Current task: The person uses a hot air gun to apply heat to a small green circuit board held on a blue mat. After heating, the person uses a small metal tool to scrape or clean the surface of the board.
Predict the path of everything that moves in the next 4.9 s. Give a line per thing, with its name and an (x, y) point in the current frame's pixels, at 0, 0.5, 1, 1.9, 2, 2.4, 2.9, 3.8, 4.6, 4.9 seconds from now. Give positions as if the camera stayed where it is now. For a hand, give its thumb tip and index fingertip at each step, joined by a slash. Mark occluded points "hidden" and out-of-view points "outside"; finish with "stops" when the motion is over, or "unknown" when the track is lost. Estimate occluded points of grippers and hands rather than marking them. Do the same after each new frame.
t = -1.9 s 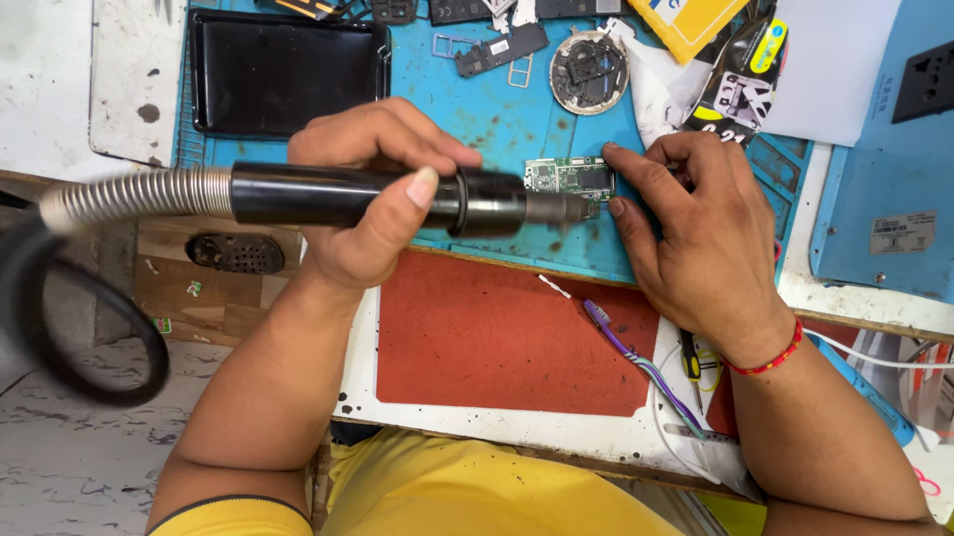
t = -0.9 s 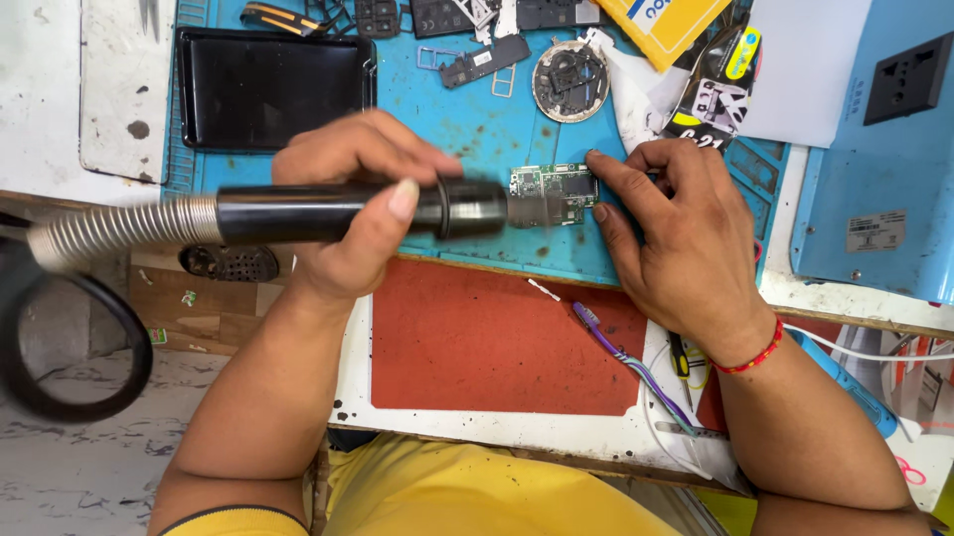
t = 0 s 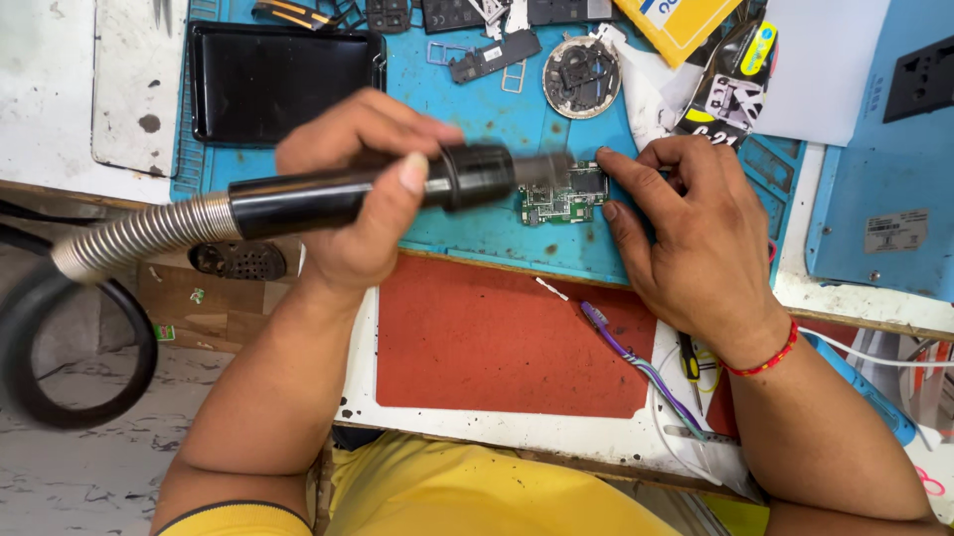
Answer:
left hand: (414, 161)/(420, 155) (432, 179)/(435, 169) (421, 171)/(427, 158) (433, 187)/(439, 175) (435, 180)/(437, 168) (425, 167)/(430, 159) (422, 169)/(427, 162) (413, 161)/(421, 162) (415, 165)/(419, 162) (428, 180)/(432, 170)

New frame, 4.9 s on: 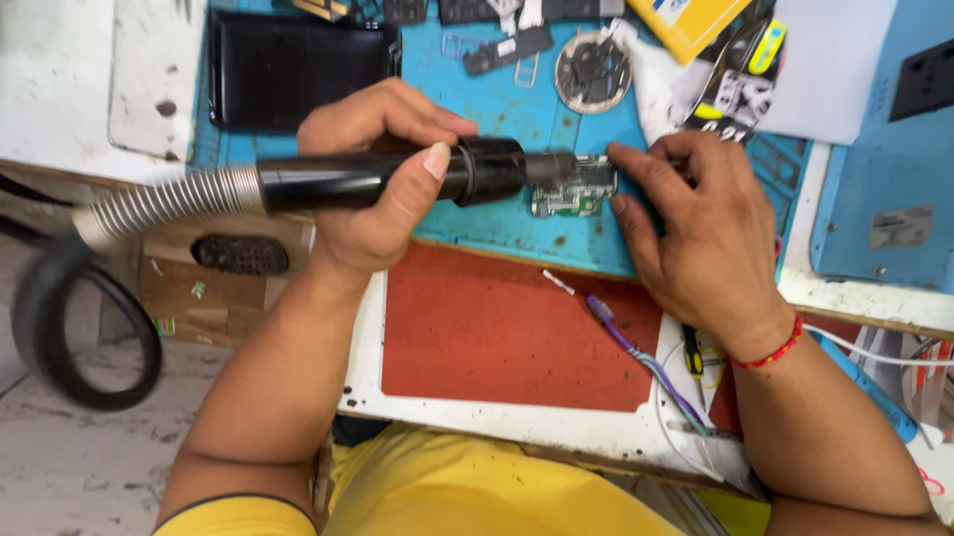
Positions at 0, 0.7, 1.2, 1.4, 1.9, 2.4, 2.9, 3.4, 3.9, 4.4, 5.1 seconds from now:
left hand: (443, 164)/(445, 157) (450, 161)/(452, 147) (464, 173)/(464, 165) (448, 167)/(449, 160) (439, 160)/(442, 154) (447, 170)/(450, 172) (434, 162)/(442, 157) (450, 171)/(452, 164) (437, 152)/(437, 161) (440, 170)/(443, 164) (435, 163)/(437, 161)

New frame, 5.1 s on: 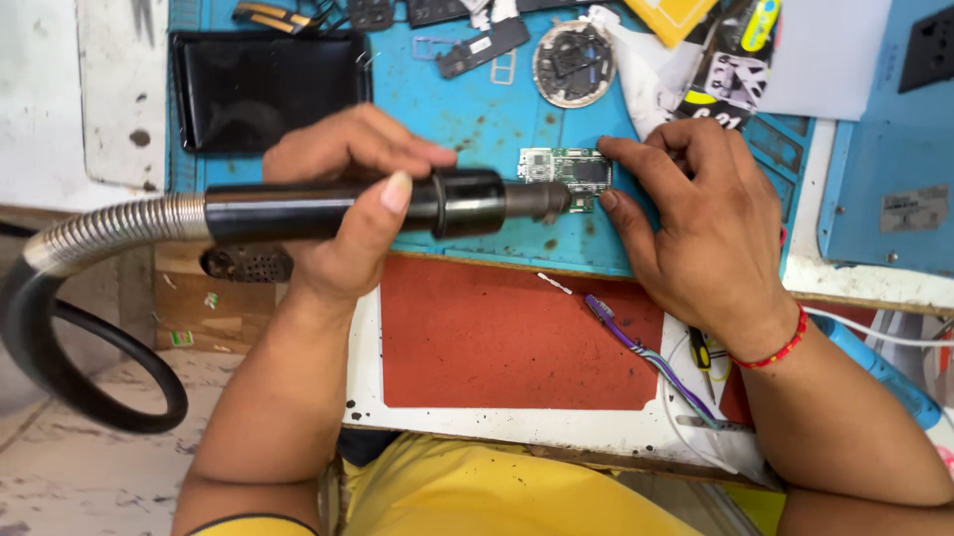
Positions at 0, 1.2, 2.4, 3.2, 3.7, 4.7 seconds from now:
black hot air gun with hose: (320, 210) (346, 223) outside outside stops
purple toothbrush: (647, 356) (647, 356) (647, 356) (659, 321) (597, 195) (632, 207)
small green circuit board: (566, 176) (572, 189) (519, 240) (586, 188) (595, 183) (595, 209)
left hand: (398, 180)/(406, 174) (423, 198)/(427, 175) outside (571, 244)/(562, 166) (575, 246)/(566, 171) (571, 270)/(570, 194)
right hand: (608, 200)/(608, 151) (607, 206)/(610, 147) (601, 354)/(607, 336) (660, 341)/(667, 326) (575, 287)/(604, 202) (616, 288)/(628, 210)

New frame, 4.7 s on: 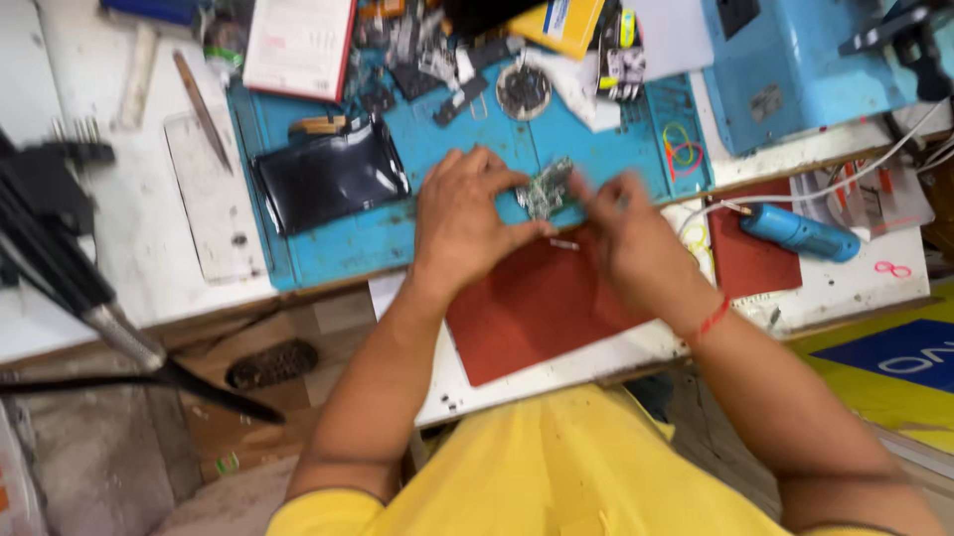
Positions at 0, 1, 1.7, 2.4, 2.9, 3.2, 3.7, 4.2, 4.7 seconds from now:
purple toothbrush: (574, 191) (541, 206) (573, 167) (573, 180) (544, 218) (563, 183) (560, 194) (566, 193) (558, 213)
left hand: (547, 234)/(527, 184) (537, 214)/(523, 159) (547, 222)/(522, 179) (546, 226)/(523, 183) (538, 220)/(520, 179) (535, 224)/(515, 181) (546, 235)/(528, 192) (547, 240)/(531, 191) (545, 234)/(529, 182)
right hand: (584, 243)/(568, 183) (573, 236)/(547, 188) (593, 214)/(577, 159) (597, 234)/(585, 177) (588, 245)/(548, 189) (579, 234)/(565, 184) (593, 257)/(568, 195) (599, 255)/(575, 190) (589, 252)/(572, 200)

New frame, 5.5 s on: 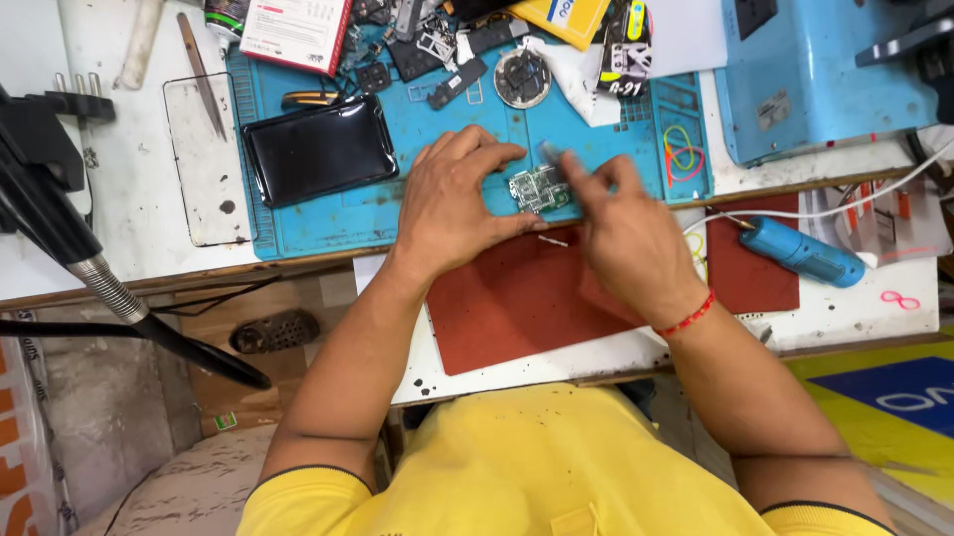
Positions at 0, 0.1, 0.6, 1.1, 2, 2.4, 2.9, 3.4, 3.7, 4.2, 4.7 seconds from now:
purple toothbrush: (563, 167) (538, 212) (550, 217) (563, 204) (578, 175) (559, 185) (586, 159) (553, 162) (543, 212) (544, 218) (562, 198)
left hand: (530, 227)/(518, 163) (525, 221)/(521, 161) (530, 225)/(511, 132) (530, 231)/(514, 177) (534, 234)/(510, 179) (532, 227)/(507, 178) (538, 227)/(514, 177) (531, 225)/(512, 181) (529, 222)/(509, 180) stops
right hand: (583, 248)/(552, 188) (578, 249)/(550, 192) (565, 237)/(535, 183) (572, 246)/(550, 190) (597, 238)/(572, 191) (590, 232)/(560, 182) (592, 236)/(577, 178) (580, 238)/(556, 167) (590, 249)/(564, 193) (575, 251)/(550, 190) (573, 262)/(552, 201)

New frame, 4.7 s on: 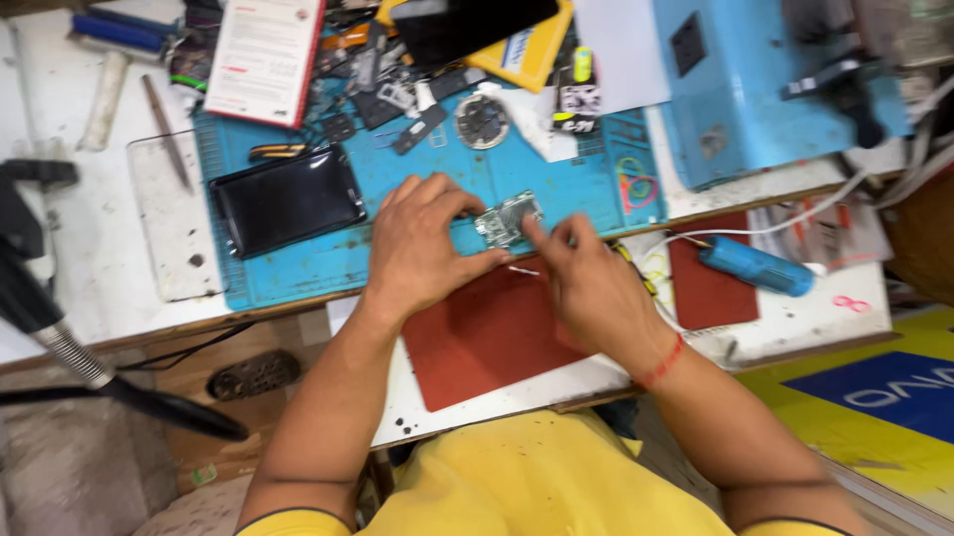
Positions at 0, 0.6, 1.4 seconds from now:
purple toothbrush: (534, 229) (513, 246) (538, 233)
right hand: (549, 290)/(525, 233) (557, 270)/(525, 215) (557, 292)/(520, 230)

